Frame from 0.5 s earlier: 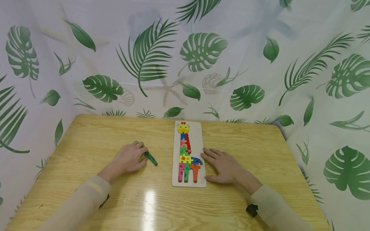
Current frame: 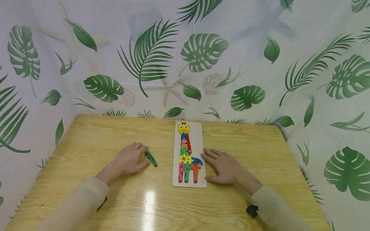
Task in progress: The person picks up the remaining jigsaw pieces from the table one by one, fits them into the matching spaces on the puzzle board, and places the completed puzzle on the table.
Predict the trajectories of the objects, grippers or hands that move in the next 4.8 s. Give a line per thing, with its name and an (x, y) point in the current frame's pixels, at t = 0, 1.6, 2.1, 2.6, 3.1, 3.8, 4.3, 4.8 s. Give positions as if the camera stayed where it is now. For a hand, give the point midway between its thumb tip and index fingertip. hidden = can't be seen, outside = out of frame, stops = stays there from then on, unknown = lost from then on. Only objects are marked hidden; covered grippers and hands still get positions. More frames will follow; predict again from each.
dark green puzzle piece: (151, 158) (151, 159) (151, 158) (157, 159) (164, 161) (175, 164) (182, 167) (186, 169)
left hand: (158, 152) (159, 157) (160, 156) (165, 157) (172, 158) (182, 160) (188, 162) (192, 164)

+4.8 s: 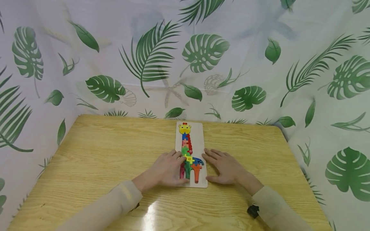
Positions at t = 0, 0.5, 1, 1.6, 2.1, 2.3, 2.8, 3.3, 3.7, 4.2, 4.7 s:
dark green puzzle piece: (187, 169) (189, 171) (193, 171) (196, 171) (199, 171) (199, 171) (201, 171) stops
left hand: (194, 165) (196, 166) (199, 166) (201, 166) (204, 165) (205, 166) (206, 166) stops

